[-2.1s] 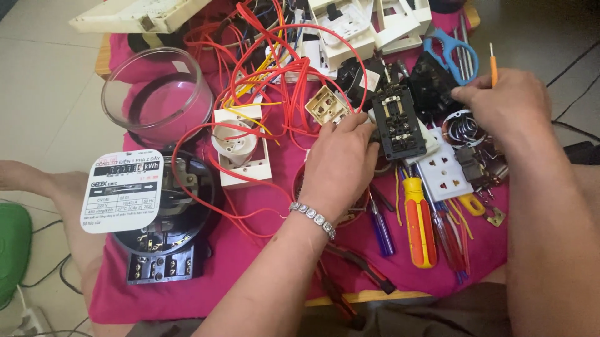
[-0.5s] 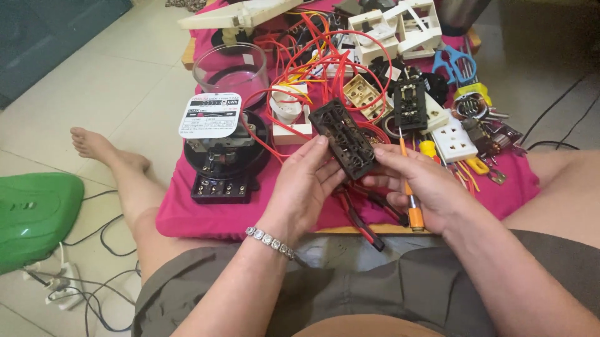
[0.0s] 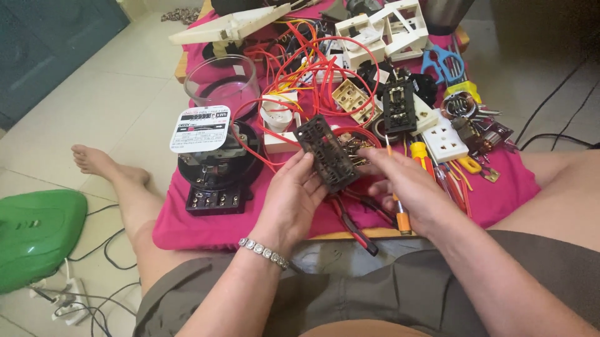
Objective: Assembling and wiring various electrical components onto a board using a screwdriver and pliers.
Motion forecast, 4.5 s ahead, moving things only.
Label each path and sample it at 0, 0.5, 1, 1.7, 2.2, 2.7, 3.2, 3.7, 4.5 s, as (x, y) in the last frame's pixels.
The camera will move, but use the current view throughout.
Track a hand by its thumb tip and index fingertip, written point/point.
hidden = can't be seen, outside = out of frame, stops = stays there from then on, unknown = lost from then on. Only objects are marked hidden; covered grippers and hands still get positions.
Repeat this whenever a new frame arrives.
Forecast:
black rectangular socket plate: (326, 154) (321, 158) (321, 157) (307, 162) (303, 162) (303, 163) (305, 163) (304, 162) (293, 156)
small orange tester screwdriver: (397, 195) (392, 147) (386, 150) (396, 166) stops
yellow and red screwdriver: (418, 152) (418, 152) (418, 152) (418, 152) (418, 160) (415, 162) (415, 177) (449, 206) (407, 206)
left hand: (310, 153)/(312, 144) (303, 155)/(308, 145) (306, 153)/(308, 145) (292, 153)/(294, 146) (285, 157)/(291, 151) (297, 156)/(296, 152) (308, 167)/(298, 155) (304, 170)/(302, 153) (290, 164)/(288, 147)
right hand: (372, 150)/(365, 151) (388, 153)/(402, 122) (384, 158)/(385, 135) (413, 164)/(432, 141) (410, 164)/(428, 147) (409, 162)/(422, 150) (409, 161)/(421, 163) (457, 191)/(442, 201) (406, 204)/(392, 188)

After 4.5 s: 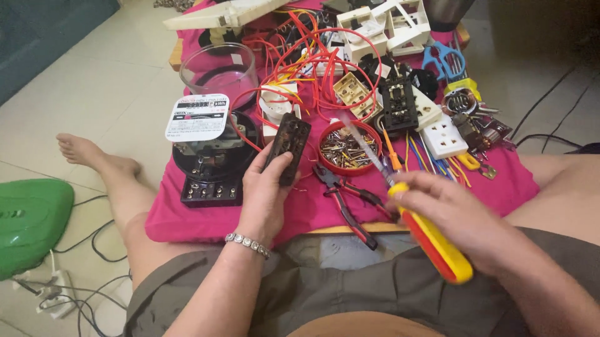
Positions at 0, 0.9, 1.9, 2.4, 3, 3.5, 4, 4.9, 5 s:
yellow and red screwdriver: (407, 202) (426, 135) (429, 141) stops
screwdriver with translucent red handle: (434, 175) (434, 175) (480, 181) (368, 199) (364, 196) (369, 200) (364, 189) stops
left hand: (286, 158)/(283, 141) (294, 162)/(292, 147) (291, 165)/(288, 149) (289, 169)/(286, 147) (293, 170)/(289, 144) (297, 168)/(296, 141) (292, 166)/(293, 139) (286, 166)/(286, 139) (285, 165)/(284, 139)
right hand: (404, 200)/(389, 184) (439, 137)/(453, 137) (487, 182)/(472, 172) (375, 205)/(355, 189) (376, 204)/(354, 191) (383, 203)/(366, 215) (379, 206)/(365, 186) (388, 196)/(367, 186) (387, 203)/(370, 192)

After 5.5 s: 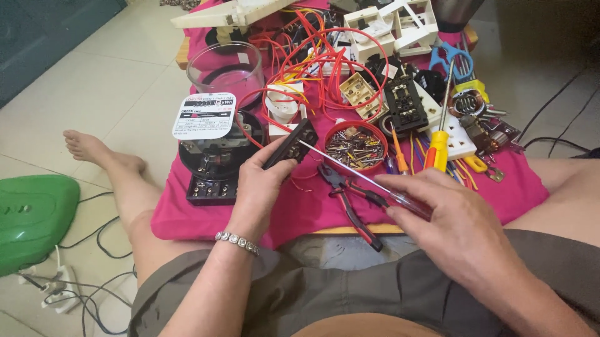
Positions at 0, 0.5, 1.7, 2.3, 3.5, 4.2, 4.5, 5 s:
screwdriver with translucent red handle: (382, 188) (377, 191) (379, 193) (381, 195) (380, 203) (398, 190) (394, 181) (393, 190)
left hand: (291, 166)/(290, 140) (292, 167)/(293, 142) (283, 153)/(285, 130) (293, 160)/(294, 132) (294, 159)/(295, 131) (297, 160)/(299, 134) (290, 164)/(290, 139) (297, 162)/(296, 143)
right hand: (396, 215)/(381, 185) (399, 202)/(383, 201) (393, 206)/(377, 191) (395, 207)/(380, 195) (387, 215)/(366, 211) (398, 214)/(389, 184) (416, 207)/(393, 170) (411, 186)/(398, 209)

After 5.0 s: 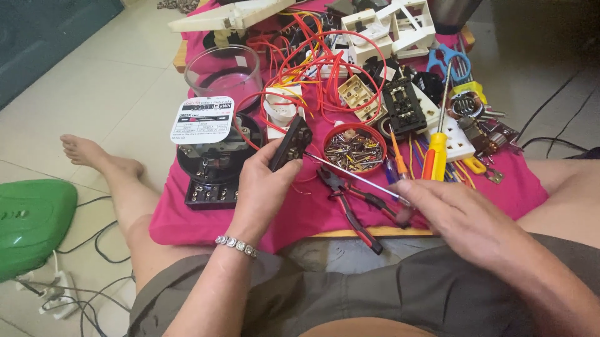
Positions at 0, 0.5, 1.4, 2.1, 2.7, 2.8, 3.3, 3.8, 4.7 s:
black rectangular socket plate: (292, 145) (293, 147) (303, 147) (319, 147) (306, 141) (310, 138) (311, 136) (306, 132) (275, 139)
screwdriver with translucent red handle: (392, 194) (393, 191) (392, 196) (399, 194) (459, 154) (451, 152) (419, 159) (409, 158) (409, 158)
short red wire: (298, 184) (298, 184) hidden hidden hidden hidden hidden hidden (308, 176)
left hand: (295, 165)/(294, 146) (297, 167)/(295, 146) (306, 170)/(307, 148) (323, 170)/(321, 147) (308, 149)/(309, 132) (314, 151)/(315, 132) (313, 150)/(304, 120) (317, 150)/(304, 126) (264, 130)/(267, 129)
right hand: (409, 189)/(397, 212) (400, 212)/(392, 187) (406, 194)/(408, 231) (409, 200)/(407, 211) (458, 145)/(461, 137) (453, 145)/(457, 135) (423, 137)/(433, 122) (344, 142)/(339, 133) (322, 170)/(322, 155)

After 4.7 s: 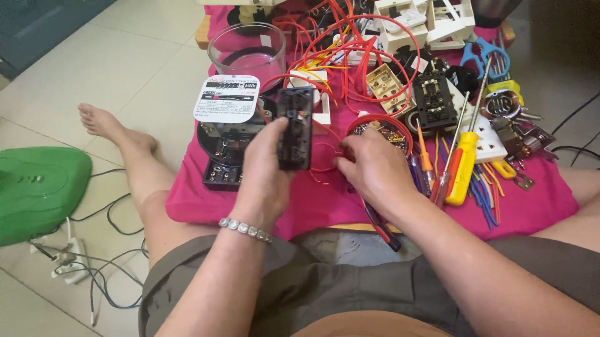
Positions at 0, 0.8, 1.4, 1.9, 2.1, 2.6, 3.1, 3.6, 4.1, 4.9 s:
black rectangular socket plate: (295, 128) (337, 123) (329, 123) (326, 126) (326, 124) (330, 123) (347, 130) (306, 128) (311, 130) (330, 139)
short red wire: (326, 168) (361, 133) (363, 134) (357, 137) (358, 139) (364, 132) (381, 120) (355, 155) (361, 132) (353, 137)
left hand: (285, 118)/(287, 117) (324, 115)/(328, 121) (320, 115)/(323, 121) (316, 116)/(321, 123) (315, 115)/(319, 124) (318, 113)/(324, 118) (336, 117)/(344, 124) (301, 127)/(316, 131) (305, 129)/(320, 131) (322, 138)/(339, 146)
right hand: (340, 164)/(340, 148) (360, 125)/(355, 133) (366, 133)/(362, 144) (355, 147)/(354, 146) (359, 138)/(352, 150) (362, 138)/(361, 126) (348, 135)/(348, 129) (366, 144)/(356, 140) (366, 147)/(361, 118) (367, 145)/(357, 144)

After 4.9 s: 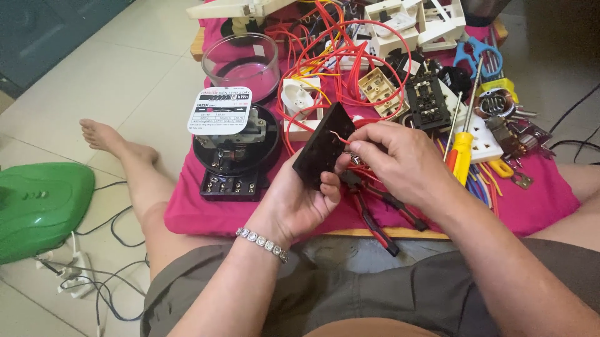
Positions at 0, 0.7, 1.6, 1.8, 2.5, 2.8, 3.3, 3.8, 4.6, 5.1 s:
black rectangular socket plate: (324, 145) (343, 152) (338, 147) (337, 149) (340, 157) (338, 156) (339, 155) (339, 144) (326, 124) (369, 106)
short red wire: (346, 142) (361, 141) (348, 124) (348, 127) (358, 138) (356, 138) (357, 138) (359, 130) (349, 182) (364, 186)
left hand: (316, 144)/(333, 151) (336, 132)/(343, 144) (348, 144)/(340, 132) (349, 145)/(340, 136) (352, 162)/(344, 151) (353, 159)/(344, 148) (353, 157)/(344, 146) (343, 138)/(339, 130) (324, 116)/(324, 112) (360, 114)/(350, 112)
right hand: (360, 150)/(350, 149) (363, 148)/(356, 147) (362, 166)/(358, 108) (364, 168)/(355, 111) (363, 145)/(363, 127) (364, 142)/(364, 136) (365, 139)/(363, 135) (361, 159)/(348, 125) (352, 173)/(354, 169) (395, 120)/(385, 120)

